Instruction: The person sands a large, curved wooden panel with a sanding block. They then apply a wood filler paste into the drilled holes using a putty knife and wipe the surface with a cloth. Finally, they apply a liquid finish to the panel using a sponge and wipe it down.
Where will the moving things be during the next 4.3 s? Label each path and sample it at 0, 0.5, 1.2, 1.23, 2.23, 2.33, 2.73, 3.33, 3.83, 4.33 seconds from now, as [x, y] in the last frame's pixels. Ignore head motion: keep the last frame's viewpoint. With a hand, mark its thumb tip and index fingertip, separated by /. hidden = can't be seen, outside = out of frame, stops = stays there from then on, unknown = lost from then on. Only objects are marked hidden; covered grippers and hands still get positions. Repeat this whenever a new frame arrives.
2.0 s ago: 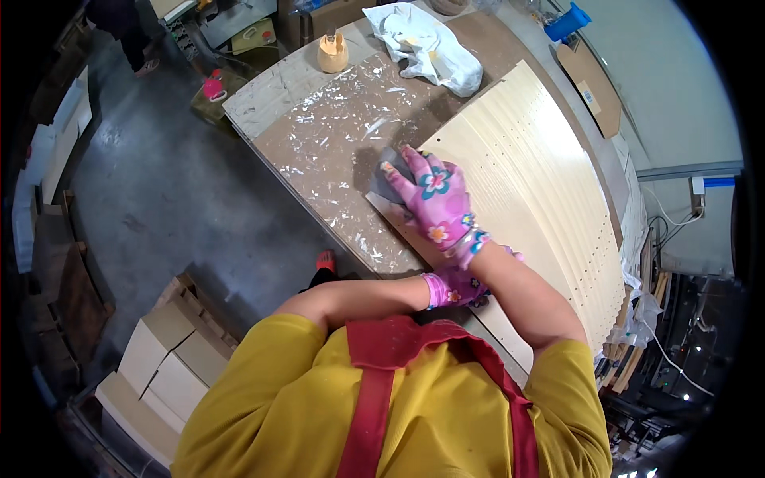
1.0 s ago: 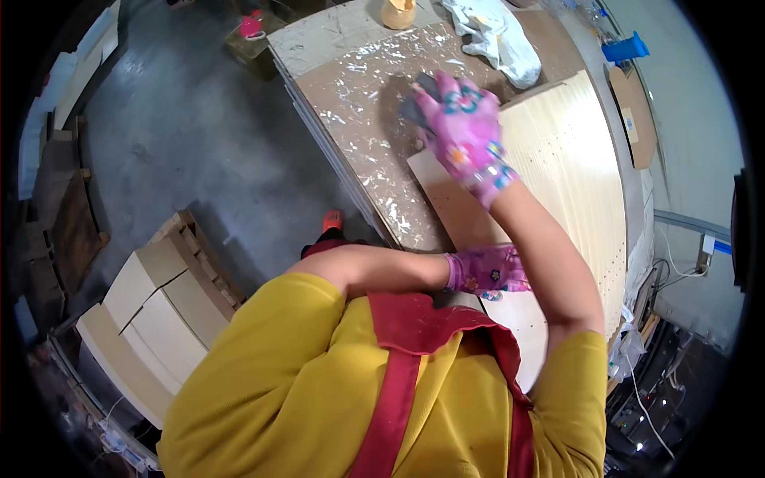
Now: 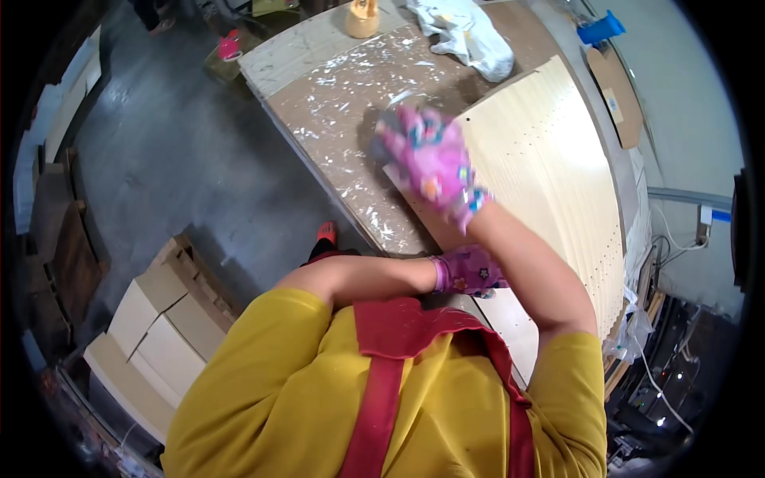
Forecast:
grey sanding block: [385, 137] [499, 57] [547, 400] [540, 405] [545, 388] stops
small white wood filler jar: hidden hidden hidden hidden [586, 353] [586, 353] [582, 342] [566, 344] [581, 377] [554, 373]
narrow dark metal blade: hidden hidden hidden hidden hidden hidden hidden hidden [588, 376] [555, 354]
left hand: [497, 285]/[521, 274] [493, 290]/[527, 279] [469, 265]/[503, 253] [470, 258]/[504, 244] [522, 350]/[536, 350] [522, 349]/[535, 350] [520, 350]/[533, 350] [524, 350]/[536, 351] [547, 384]/[572, 372] [543, 382]/[551, 366]
right hand: [400, 154]/[389, 117] [495, 75]/[503, 45] [551, 409]/[551, 402] [544, 413]/[543, 407] [577, 367]/[585, 367] [580, 354]/[591, 355] [578, 337]/[586, 339] [570, 342]/[575, 346] [581, 382]/[585, 377] [562, 387]/[576, 377]

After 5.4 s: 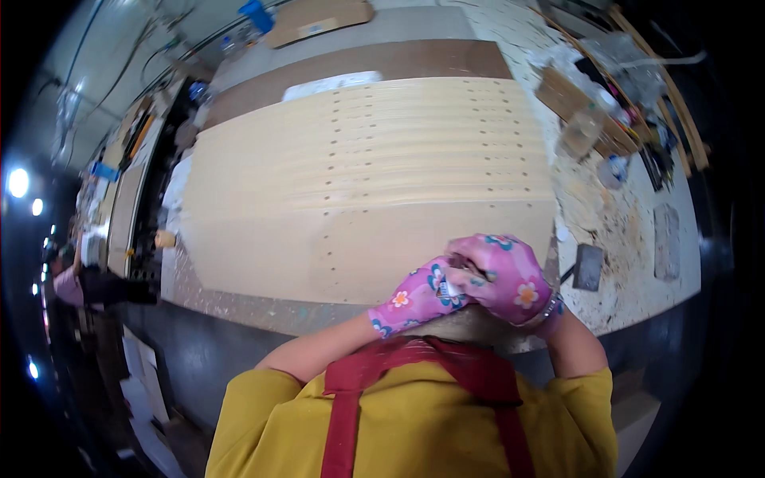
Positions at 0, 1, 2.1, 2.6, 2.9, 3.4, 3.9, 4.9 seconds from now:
small white wood filler jar: [451, 287] [313, 307] [312, 283] [320, 292] [336, 289] [413, 295] [459, 283] [480, 272]
narrow dark metal blade: [469, 270] [334, 297] [331, 275] [306, 296] [322, 304] [439, 304] [510, 287] [512, 287]
left hand: [472, 304]/[474, 268] [338, 320]/[343, 282] [329, 300]/[336, 260] [339, 307]/[341, 263] [355, 307]/[358, 259] [420, 307]/[437, 261] [470, 302]/[476, 251] [486, 290]/[489, 243]
right hand: [449, 279]/[452, 253] [334, 290]/[341, 293] [345, 259]/[345, 257] [305, 300]/[317, 293] [322, 313]/[334, 299] [456, 313]/[463, 299] [535, 293]/[532, 297] [538, 301]/[522, 280]

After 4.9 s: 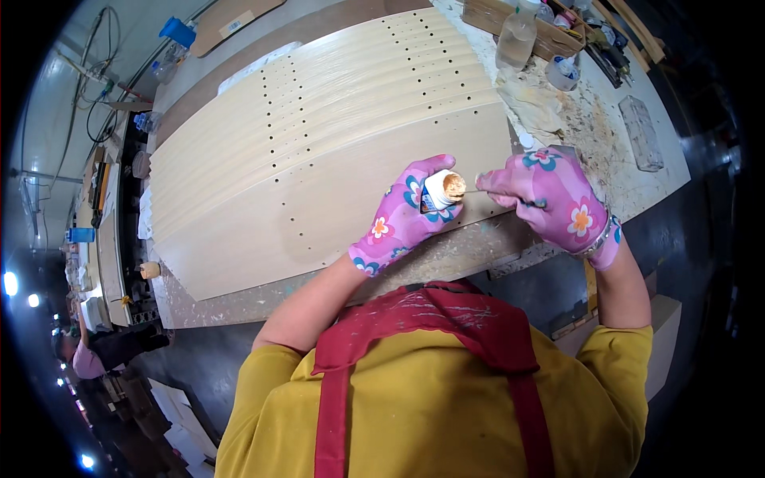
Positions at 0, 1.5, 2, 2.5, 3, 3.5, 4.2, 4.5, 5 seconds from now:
small white wood filler jar: [442, 190] [443, 177] [439, 152] [424, 157] [422, 155] [423, 154] [424, 153] [424, 155] [426, 159]
narrow dark metal blade: [476, 191] [492, 163] [501, 120] [506, 60] [486, 54] [487, 56] [499, 54] [507, 52] [462, 23]
left hand: [456, 209]/[445, 161] [460, 199]/[445, 151] [455, 177]/[441, 132] [440, 189]/[429, 145] [439, 190]/[430, 145] [442, 186]/[429, 145] [441, 189]/[431, 145] stops
right hand: [509, 200]/[484, 182] [515, 170]/[507, 177] [519, 130]/[507, 134] [517, 66]/[511, 66] [498, 61]/[491, 61] [493, 66]/[488, 62] [508, 66]/[500, 64] [524, 65]/[514, 63] [475, 28]/[467, 33]

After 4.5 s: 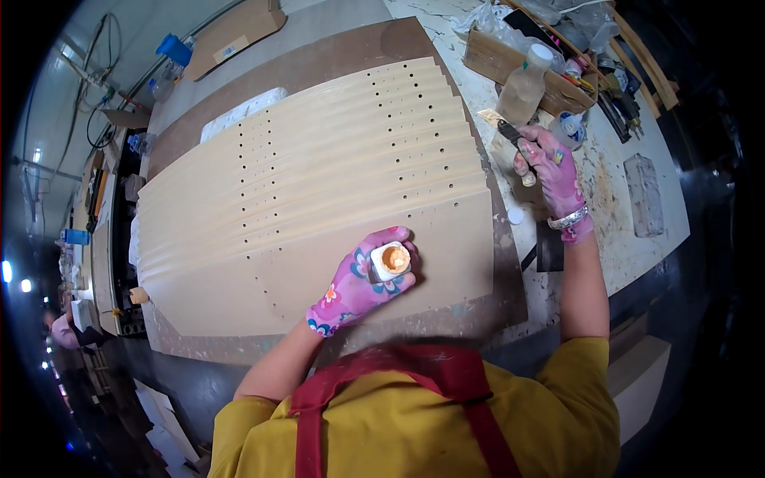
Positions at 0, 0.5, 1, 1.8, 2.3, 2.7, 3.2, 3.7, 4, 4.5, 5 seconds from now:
small white wood filler jar: [390, 261] [391, 264] [389, 263] [403, 258] [408, 283] [431, 289] [495, 251] [571, 163] stops
narrow dark metal blade: [504, 128] [461, 74] [457, 72] [473, 227] [427, 280] [452, 280] [530, 232] [587, 156] stops
small white jar cap: [516, 215] [516, 215] [516, 215] [516, 215] [516, 215] [516, 215] [516, 215] [516, 215] [516, 215] [512, 219] [525, 190]
left hand: [408, 283]/[406, 236] [412, 286]/[408, 238] [411, 287]/[409, 240] [420, 275]/[412, 227] [426, 296]/[418, 253] [436, 307]/[437, 259] [468, 288]/[451, 213] [386, 288]/[395, 251] [388, 287]/[401, 258] [387, 286]/[400, 263] [391, 288]/[414, 263]
right hand: [524, 139]/[513, 132] [476, 79]/[467, 82] [468, 80]/[461, 82] [512, 212]/[505, 201] [464, 266]/[460, 230] [520, 236]/[524, 206] [471, 264]/[489, 225] [559, 163]/[573, 160] [537, 211]/[543, 192] [511, 233]/[508, 210] [579, 152]/[574, 141]

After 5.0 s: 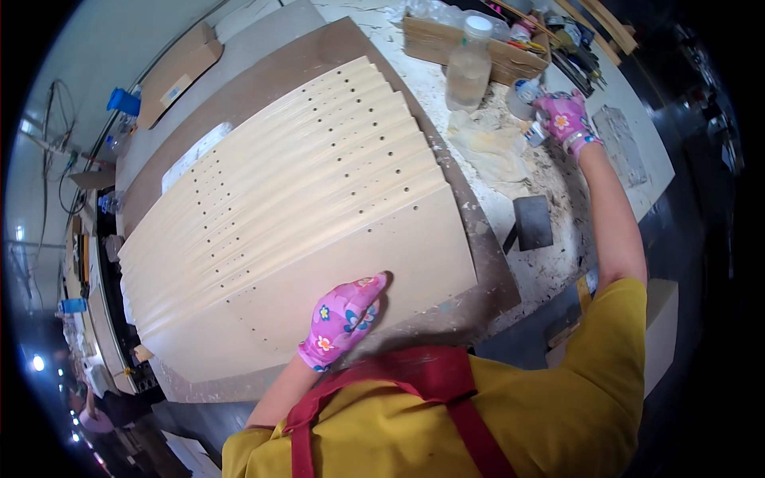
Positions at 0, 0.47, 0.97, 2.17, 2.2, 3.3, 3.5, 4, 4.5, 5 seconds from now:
small white jar cap: [493, 171] [500, 139] [505, 104] [505, 104] [505, 104] [505, 104] [505, 104] hidden hidden hidden
stained beige rag: [490, 149] [490, 149] [471, 126] [368, 67] [368, 67] [383, 65] [412, 82] [474, 157] [474, 157] hidden
left hand: [372, 302]/[388, 274] [376, 299]/[389, 272] [372, 270]/[375, 236] [314, 150]/[304, 116] [316, 150]/[306, 115] [310, 151]/[298, 118] [312, 147]/[301, 115] [312, 149]/[301, 117] [256, 224]/[266, 208] [181, 352]/[159, 355]
right hand: [543, 118]/[536, 107] [546, 133]/[540, 113] [478, 147]/[480, 117] [406, 74]/[383, 64] [403, 77]/[379, 69] [400, 73]/[375, 69] [421, 82]/[405, 77] [490, 151]/[488, 125] [511, 207]/[508, 191] [341, 298]/[341, 281]

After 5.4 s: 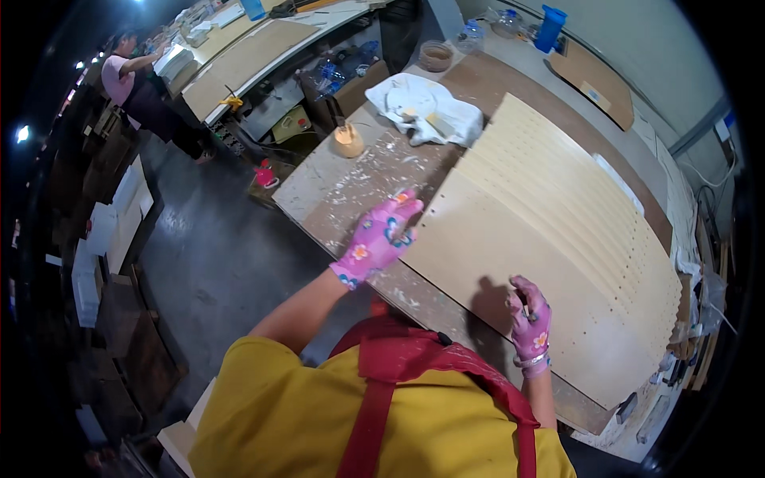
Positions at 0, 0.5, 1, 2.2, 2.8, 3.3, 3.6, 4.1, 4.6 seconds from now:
wide putty scraper: [440, 125] [440, 125] [431, 120] [383, 131] [360, 131] [344, 128] [345, 129] [356, 139] [361, 141]
narrow putty-coated blade: [341, 124] [341, 124] [340, 131] [333, 128] [325, 130] [320, 131] [320, 129] [327, 130] [336, 136]
left hand: [410, 234]/[418, 200] [322, 124]/[326, 108] [332, 125]/[334, 125] [327, 119]/[322, 125] [307, 121]/[308, 125] [307, 123]/[303, 133] [301, 122]/[302, 128] [301, 128]/[305, 134] [314, 145]/[316, 150]
right hand: [512, 295]/[514, 282] [456, 116]/[460, 114] [433, 127]/[443, 125] [386, 140]/[394, 135] [362, 140]/[372, 131] [347, 142]/[358, 126] [350, 143]/[359, 128] [364, 131]/[360, 149] [374, 138]/[365, 139]

